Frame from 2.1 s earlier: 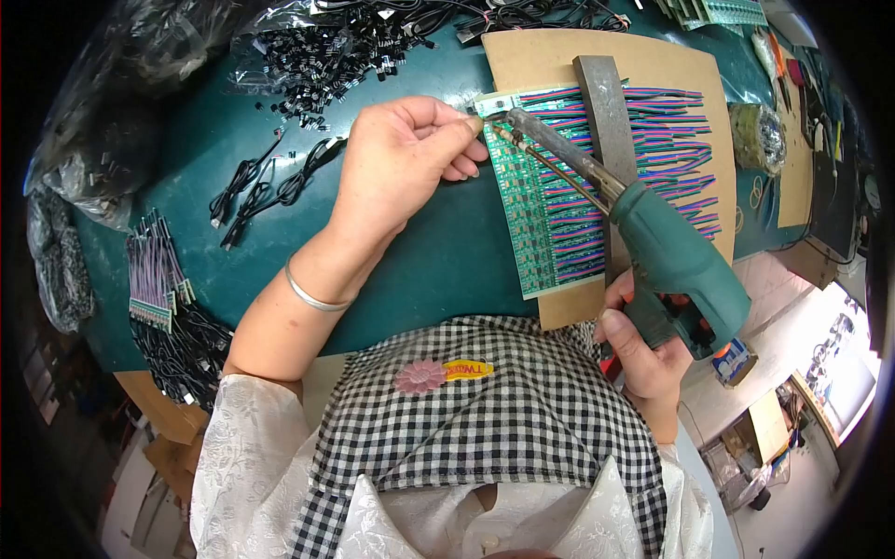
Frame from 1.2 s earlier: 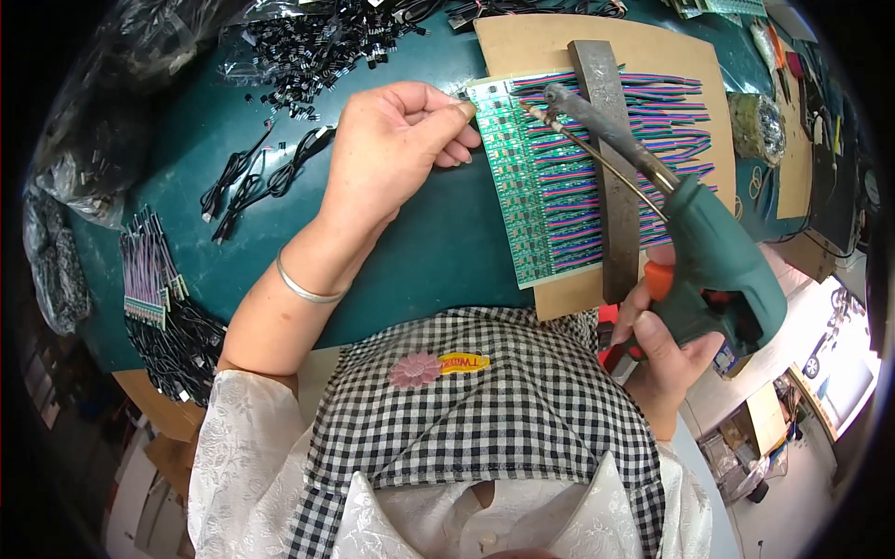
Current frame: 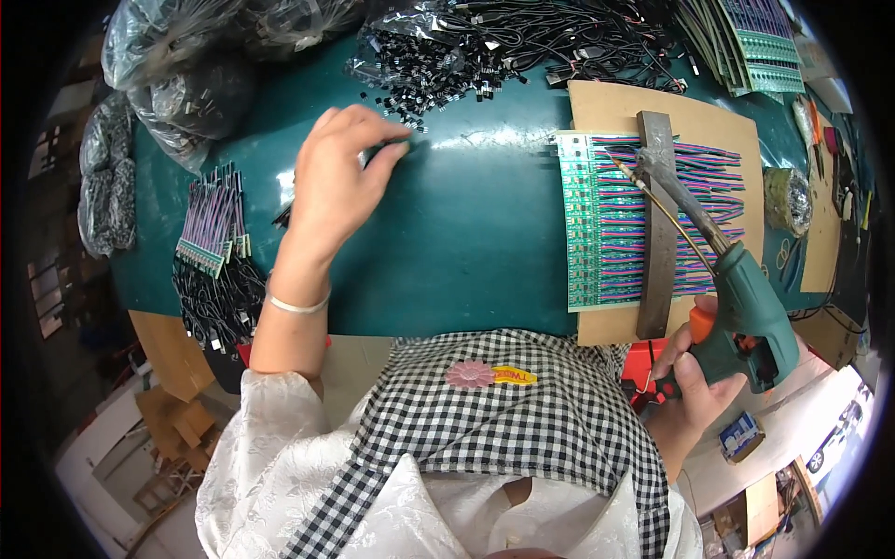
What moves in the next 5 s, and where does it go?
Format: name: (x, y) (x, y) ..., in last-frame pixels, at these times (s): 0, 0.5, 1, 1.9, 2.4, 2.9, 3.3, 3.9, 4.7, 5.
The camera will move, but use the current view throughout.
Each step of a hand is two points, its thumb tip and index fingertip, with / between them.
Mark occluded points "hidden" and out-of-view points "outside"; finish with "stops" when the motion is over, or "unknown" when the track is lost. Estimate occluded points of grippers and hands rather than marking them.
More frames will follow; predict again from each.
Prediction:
green soldering gun: (743, 285) (730, 268) (690, 246) (721, 294) (694, 288) (687, 282) (686, 285) (728, 290) (742, 289) (742, 297)
small black electronic component: hidden hidden (604, 319) (554, 166) (554, 166) hidden hidden (555, 164) stops
left hand: (396, 149)/(398, 130) (509, 221)/(499, 204) (590, 333)/(602, 309) (549, 158)/(550, 168) (551, 161)/(550, 169) unknown
right hand: (689, 350)/(716, 295) (655, 340)/(691, 274) (607, 334)/(644, 275) (652, 353)/(694, 298) (637, 352)/(671, 303) (632, 345)/(668, 301) (633, 350)/(662, 310) (658, 353)/(699, 299) (684, 350)/(714, 300) (684, 358)/(713, 305)

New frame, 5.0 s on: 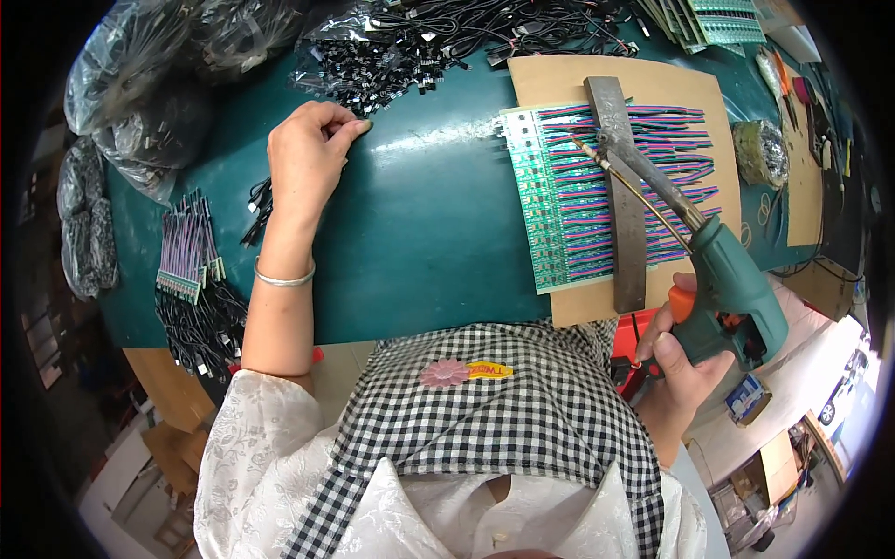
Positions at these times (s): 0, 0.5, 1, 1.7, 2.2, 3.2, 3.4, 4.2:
green soldering gun: (723, 260) (714, 246) (723, 230) (659, 209) (698, 238) (670, 269) (664, 267) (667, 277)
small black electronic component: hidden hidden hidden (574, 293) (512, 165) stops
left hand: (364, 124)/(350, 119) (492, 204)/(504, 191) (595, 331)/(616, 318) (556, 302)/(558, 291) (509, 164)/(506, 173) (512, 157)/(505, 167) stops
right hand: (668, 331)/(694, 272) (639, 328)/(671, 259) (611, 331)/(659, 245) (577, 305)/(615, 235) (625, 315)/(649, 257) (616, 336)/(641, 293) (615, 333)/(642, 288) (617, 338)/(643, 302)

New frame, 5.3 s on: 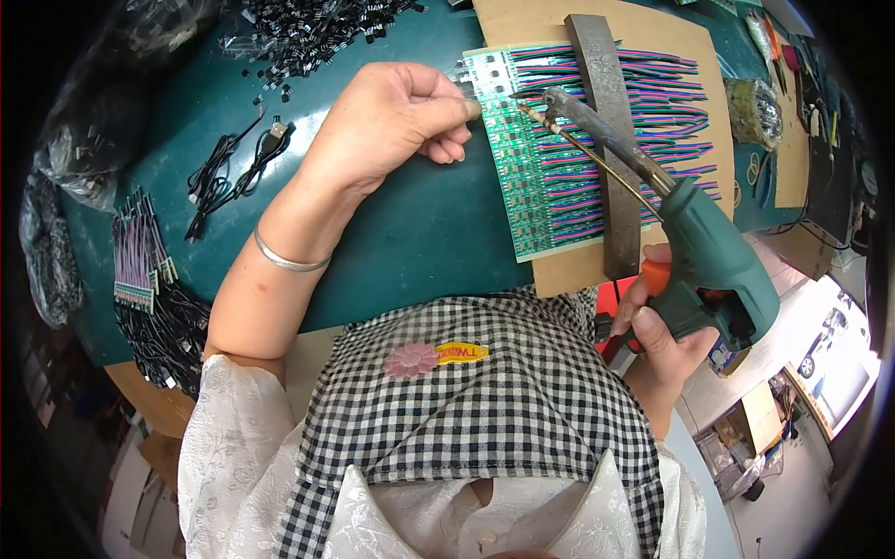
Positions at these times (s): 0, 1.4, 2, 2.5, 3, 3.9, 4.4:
green soldering gun: (701, 232) (775, 254) (687, 209) (655, 187) (690, 249) (647, 270) (642, 264)
small black electronic component: hidden hidden hidden (561, 278) (478, 129) (479, 127) hidden
left hand: (478, 103)/(470, 113) (290, 98)/(275, 94) (558, 331)/(575, 311) (539, 295)/(544, 288) (477, 125)/(475, 134) (477, 123)/(475, 132) unknown
right hand: (639, 306)/(665, 245) (703, 303)/(730, 248) (588, 310)/(645, 218) (571, 279)/(616, 203) (616, 320)/(643, 246) (579, 321)/(606, 270) (579, 315)/(602, 277)

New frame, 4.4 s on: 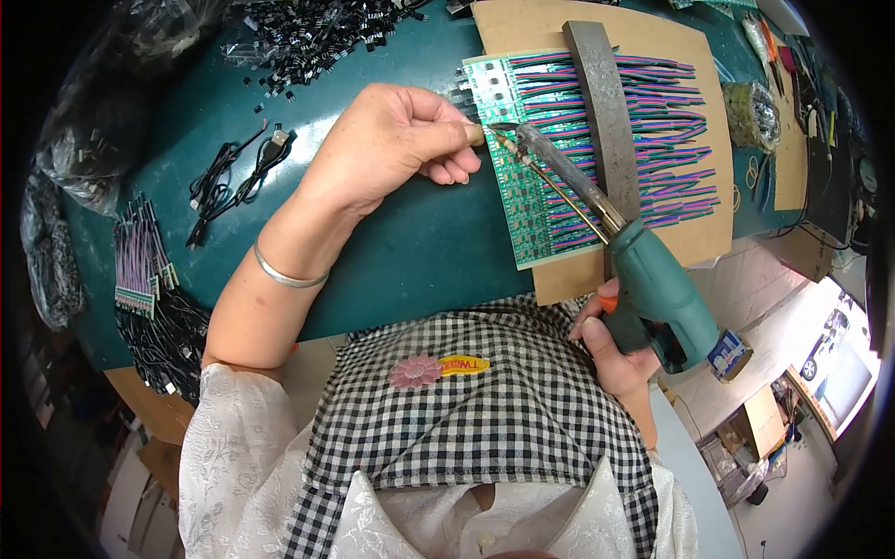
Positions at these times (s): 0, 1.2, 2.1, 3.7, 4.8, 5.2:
green soldering gun: (645, 268) (647, 275) (671, 271) (690, 272) (690, 226) (623, 236)
right hand: (582, 320)/(604, 282) (586, 321)/(604, 299) (602, 330)/(632, 266) (620, 332)/(649, 268) (590, 333)/(623, 247) (568, 309)/(575, 275)

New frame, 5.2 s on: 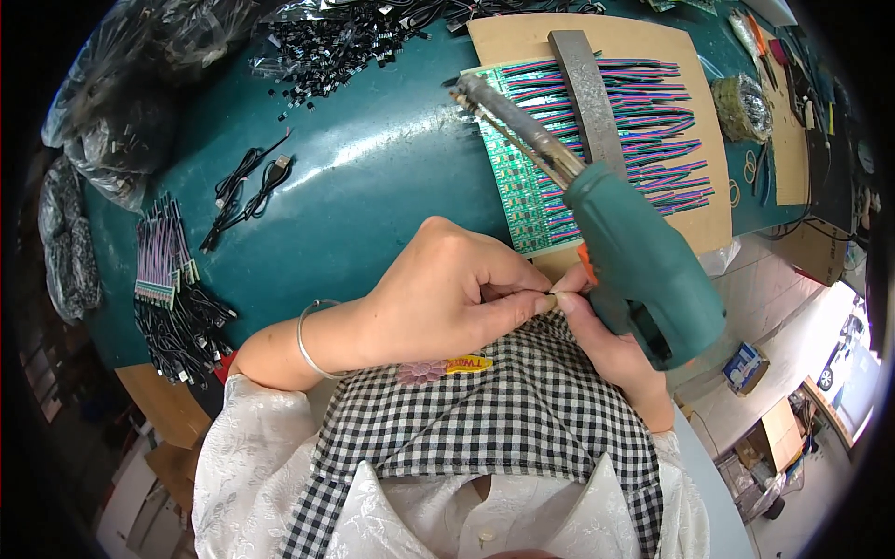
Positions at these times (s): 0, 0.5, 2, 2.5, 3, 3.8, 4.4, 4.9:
green soldering gun: (615, 224) (693, 234) (644, 268) (644, 272) (663, 266) (671, 259) (656, 268) (681, 263)
small black electronic component: (551, 293) (489, 155) hidden (483, 148) stops
left hand: (540, 304)/(536, 293) (488, 158)/(490, 168) unknown
right hand: (568, 298)/(571, 261) (611, 301)/(644, 228) (587, 323)/(607, 281) (590, 325)/(605, 298) (599, 326)/(621, 285) (605, 328)/(622, 265) (597, 327)/(620, 273) (619, 325)/(637, 268)

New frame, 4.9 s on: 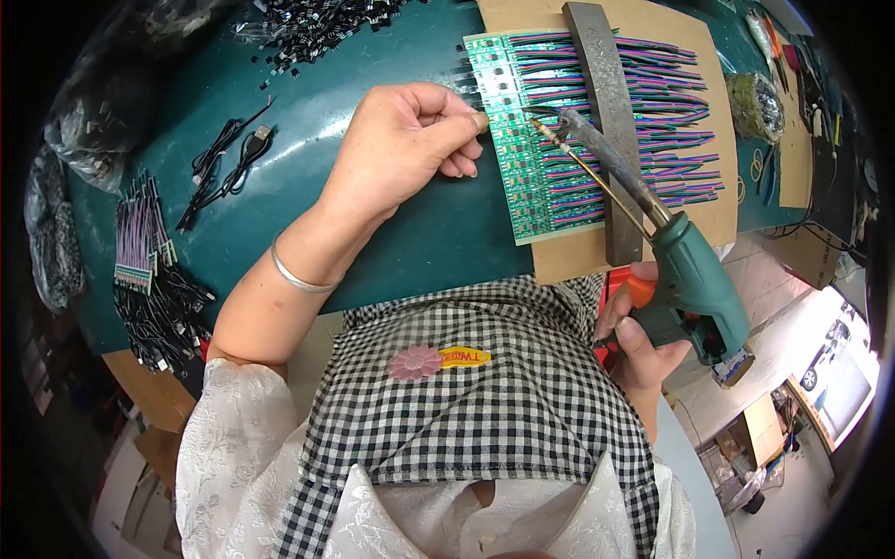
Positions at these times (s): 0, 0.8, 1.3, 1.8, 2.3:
green soldering gun: (688, 259) (713, 258) (709, 255) (691, 226) (619, 240)
left hand: (486, 117)/(481, 129) (402, 101)/(406, 102) (271, 83)/(263, 80) (575, 347)/(572, 327) (532, 315)/(540, 302)
right hand: (620, 320)/(640, 259) (647, 323)/(667, 255) (638, 321)/(662, 250) (586, 307)/(642, 228) (562, 305)/(578, 261)

